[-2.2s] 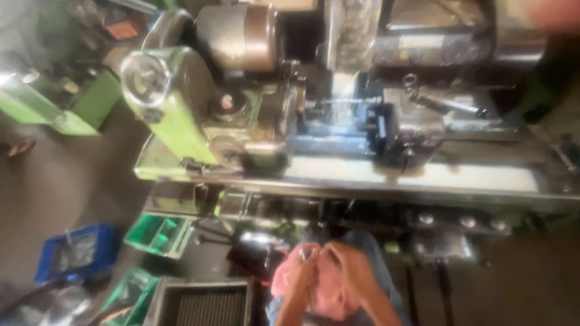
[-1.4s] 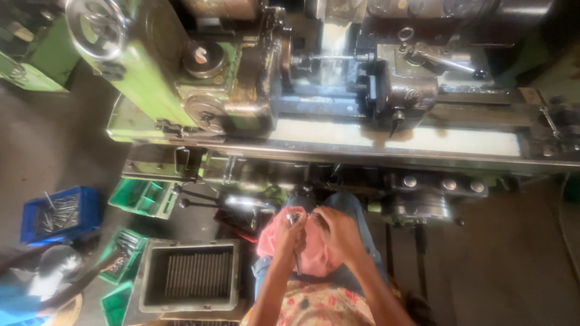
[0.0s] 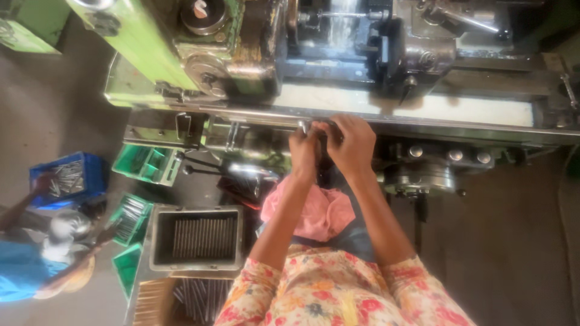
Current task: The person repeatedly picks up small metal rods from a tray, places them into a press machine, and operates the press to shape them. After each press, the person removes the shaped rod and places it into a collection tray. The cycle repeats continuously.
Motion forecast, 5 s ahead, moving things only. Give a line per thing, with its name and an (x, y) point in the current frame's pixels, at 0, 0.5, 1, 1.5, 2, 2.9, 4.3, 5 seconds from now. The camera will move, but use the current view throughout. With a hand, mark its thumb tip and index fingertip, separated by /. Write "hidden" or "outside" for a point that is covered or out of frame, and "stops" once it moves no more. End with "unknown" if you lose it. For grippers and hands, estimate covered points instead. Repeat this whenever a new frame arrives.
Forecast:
steel rod: (343, 14) (343, 14) (343, 14) (343, 14) hidden hidden (334, 51) (330, 48)
steel rod: (304, 140) (296, 206) (261, 243) (267, 225) (259, 150) hidden (345, 13) (338, 9)
small metal clamp with screw: (305, 126) (293, 199) (266, 214) (269, 182) (254, 121) hidden (317, 18) (309, 13)
chrome tailstock lever with black knob: (471, 22) (471, 22) (471, 22) (471, 22) (470, 40) (467, 76) (485, 56) (486, 34)
left hand: (314, 126)/(318, 132) (314, 168)/(313, 179) (295, 179)/(291, 195) (283, 156)/(293, 165) (247, 139)/(262, 140) (325, 29)/(320, 27) (338, 30)/(330, 23) (332, 18)/(327, 15)
right hand: (322, 122)/(328, 124) (318, 176)/(329, 176) (308, 193)/(314, 192) (423, 137)/(418, 143) (358, 239)/(364, 247) (489, 93)/(497, 92) (510, 82)/(519, 79) (521, 58)/(524, 59)

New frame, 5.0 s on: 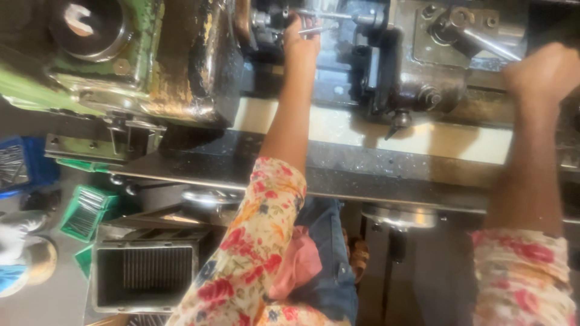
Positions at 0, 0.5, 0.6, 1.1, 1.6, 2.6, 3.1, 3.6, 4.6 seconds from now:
steel rod: (315, 30) (287, 34) (228, 84) (148, 228) (188, 193) (225, 192) (208, 175) hidden hidden
steel rod: (324, 14) outside outside outside hidden hidden hidden hidden hidden
small metal clamp with screw: hidden (289, 28) (228, 76) (146, 225) (188, 190) (227, 192) (211, 174) (271, 163) (325, 174)
small metal clamp with screw: (289, 14) outside outside outside hidden hidden hidden hidden hidden
chrome tailstock lever with black knob: (494, 47) (485, 14) outside stops
left hand: (318, 3)/outside (307, 28)/(302, 25) (258, 92)/(245, 65) (172, 208)/(172, 211) (213, 178)/(214, 182) (251, 180)/(237, 187) (227, 162)/(226, 162) (218, 184)/(203, 185) (213, 201)/(213, 193)
right hand: (524, 67)/(528, 68) (506, 12)/(521, 16) (497, 53)/(507, 50) (382, 133)/(384, 129) (321, 179)/(318, 174) (267, 175)/(264, 185) (238, 169)/(245, 170) (292, 161)/(298, 159) (343, 173)/(348, 170)

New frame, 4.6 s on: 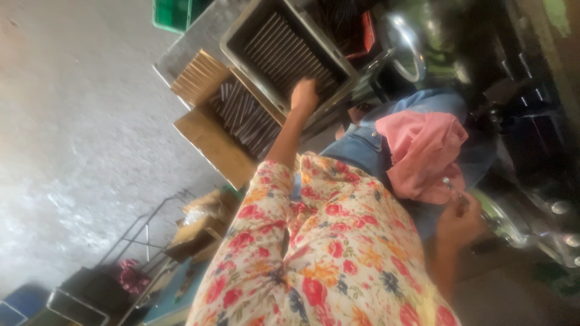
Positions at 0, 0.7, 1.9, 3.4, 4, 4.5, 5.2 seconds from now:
steel rod: hidden (253, 110) (455, 141) (390, 143) (380, 137) (389, 144) (436, 160)
small metal clamp with screw: (450, 187) (463, 190) (477, 154) (421, 122) (423, 127) (429, 134) (461, 168)
left hand: (316, 90)/(322, 83) (261, 105)/(255, 93) (463, 151)/(489, 134) (429, 126)/(433, 116) (419, 129)/(418, 117) (426, 149)/(434, 140) (458, 169)/(441, 178)
right hand: (455, 193)/(461, 195) (466, 195)/(471, 199) (490, 159)/(495, 158) (436, 145)/(441, 135) (438, 154)/(454, 135) (436, 159)/(441, 154) (477, 191)/(490, 208)

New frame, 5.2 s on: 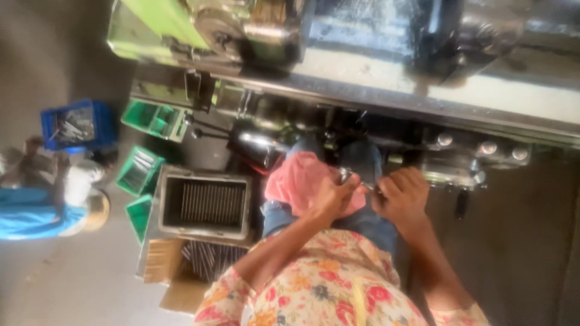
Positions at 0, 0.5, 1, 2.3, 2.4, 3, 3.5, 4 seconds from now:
steel rod: hidden hidden hidden outside (388, 9) (389, 4) outside (383, 0)
steel rod: (339, 184) (352, 185) (334, 189) hidden hidden outside outside outside
small metal clamp with screw: (348, 177) (362, 179) (338, 159) hidden hidden outside outside outside
chrome tailstock lever with black knob: outside outside outside (536, 21) (535, 19) (555, 3) (558, 8) (562, 8)
left hand: (356, 177)/(356, 191) (369, 178)/(363, 194) (343, 161)/(341, 170) outside outside outside outside outside
right hand: (362, 183)/(382, 186) (373, 188)/(399, 193) (462, 137)/(457, 141) (556, 53)/(567, 53) (551, 59)/(562, 59) (572, 30)/outside (579, 33)/outside (576, 38)/outside

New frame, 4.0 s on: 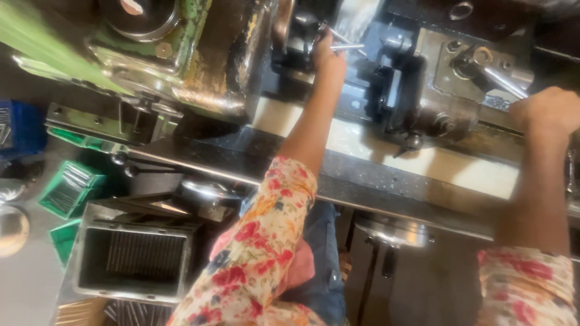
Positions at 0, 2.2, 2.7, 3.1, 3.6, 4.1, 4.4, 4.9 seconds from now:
steel rod: (346, 47) hidden hidden hidden (197, 205) (186, 260) (197, 251) (183, 255)
steel rod: (347, 43) hidden hidden (356, 25) hidden hidden hidden hidden
small metal clamp with screw: hidden hidden hidden hidden (190, 192) (172, 234) (182, 224) (165, 231)
chrome tailstock lever with black knob: (506, 82) (492, 86) (498, 75) (507, 82) hidden hidden hidden hidden
left hand: (344, 30)/(331, 19) (326, 11)/(333, 12) (302, 14)/(319, 5) unknown
right hand: (516, 109)/(539, 111) (508, 113)/(520, 112) (512, 92)/(549, 81) (425, 246)/(421, 263) (398, 249)/(397, 261) (349, 255)/(354, 262) (350, 256)/(356, 266) (339, 255)/(346, 265)

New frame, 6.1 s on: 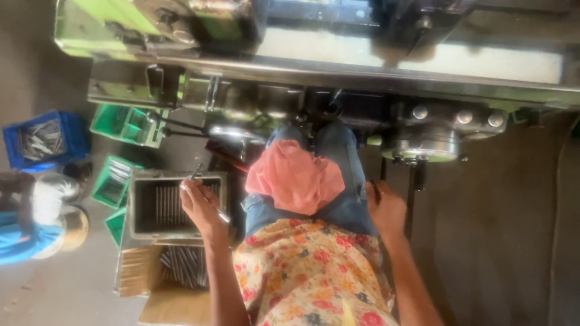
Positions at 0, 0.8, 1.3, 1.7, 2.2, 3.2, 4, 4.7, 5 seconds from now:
steel rod: (210, 204) (210, 193) (209, 196) (209, 195) (206, 196) (252, 175) (271, 194) (272, 198) hidden
small metal clamp with screw: (188, 182) (191, 170) (188, 174) (187, 173) (186, 174) (252, 173) (274, 193) (274, 197) hidden
left hand: (185, 182)/(200, 186) (186, 169)/(202, 177) (184, 173)/(198, 181) (184, 171)/(198, 180) (181, 174)/(197, 181) (265, 164)/(266, 175) (287, 186)/(271, 191) (283, 184)/(275, 193) (264, 176)/(272, 177)
right hand: (368, 184)/(376, 194) (364, 186)/(371, 194) (363, 184)/(370, 192) (364, 181)/(372, 191) (390, 140)/(393, 142) (309, 164)/(304, 167) (303, 176)/(299, 186) (298, 181)/(301, 192) (270, 183)/(284, 186)

